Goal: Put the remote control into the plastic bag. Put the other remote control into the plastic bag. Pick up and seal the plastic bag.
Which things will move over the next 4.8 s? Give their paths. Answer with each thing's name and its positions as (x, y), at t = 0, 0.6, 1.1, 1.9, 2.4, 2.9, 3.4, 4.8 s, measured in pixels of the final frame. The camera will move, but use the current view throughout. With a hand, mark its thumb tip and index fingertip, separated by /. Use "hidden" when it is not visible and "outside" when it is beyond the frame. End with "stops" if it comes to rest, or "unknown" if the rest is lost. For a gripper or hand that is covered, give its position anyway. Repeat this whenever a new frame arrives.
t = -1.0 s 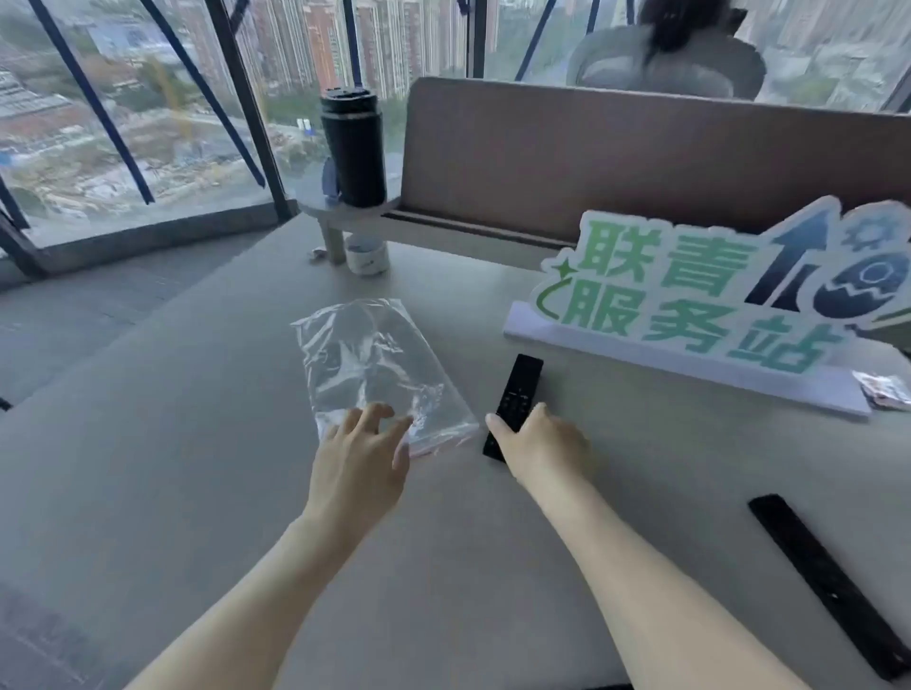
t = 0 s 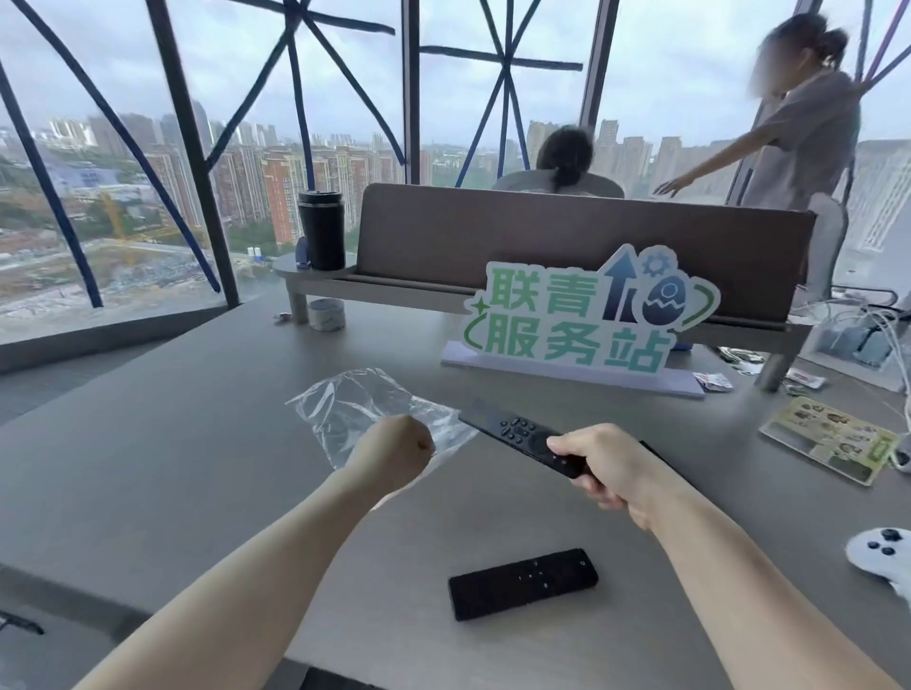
clear plastic zip bag: (373, 424) (440, 442) (423, 453) (427, 465) (428, 473) (416, 466) (412, 475) (644, 467)
black remote control: (524, 437) (501, 473) (458, 467) (458, 467) (458, 467) (458, 467) (440, 465) hidden
wide black remote control: (522, 583) (522, 583) (525, 587) (441, 507) (394, 462) hidden hidden hidden
long black remote control: (672, 469) (672, 469) (672, 469) (672, 469) (682, 488) (478, 495) hidden hidden
left hand: (412, 451)/(414, 465) (478, 435)/(493, 429) (449, 439)/(456, 435) (471, 448)/(476, 448) (452, 487)/(467, 491) (469, 462)/(475, 465) (425, 540)/(474, 499) (578, 326)/(581, 337)
right hand: (552, 449)/(568, 465) (524, 454)/(516, 467) (549, 601)/(566, 573) (627, 483)/(607, 485) (678, 509)/(696, 520) (493, 501)/(488, 505) (508, 481)/(500, 469) (638, 314)/(642, 288)

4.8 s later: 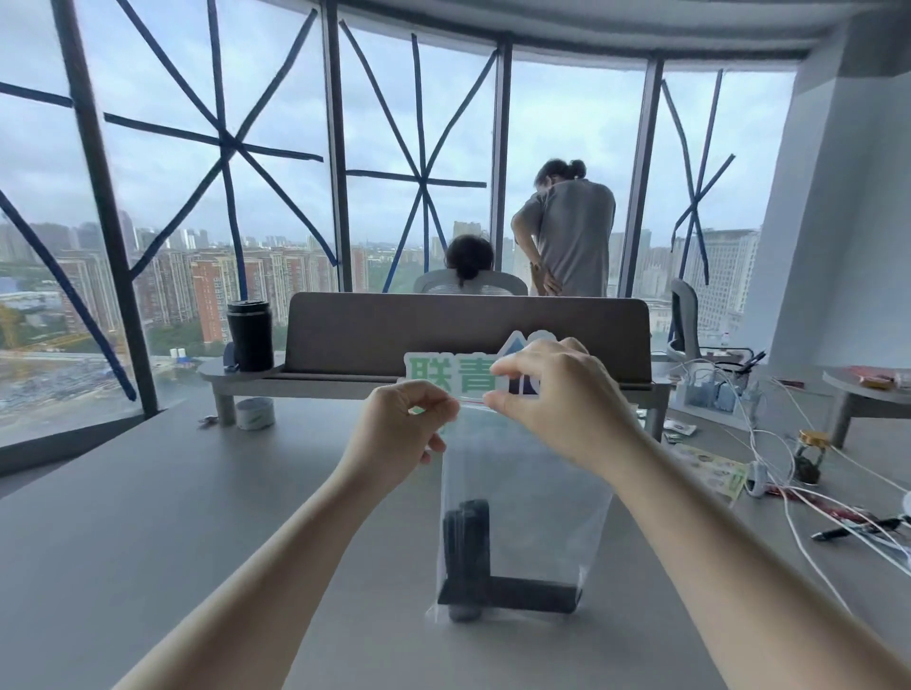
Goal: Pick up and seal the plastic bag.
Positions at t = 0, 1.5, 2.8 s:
clear plastic zip bag: (515, 512) (429, 483) (275, 462)
left hand: (451, 404)/(455, 413) (362, 362)/(367, 368) (198, 453)/(204, 455)
right hand: (486, 392)/(491, 372) (515, 389)/(523, 405) (329, 451)/(326, 465)

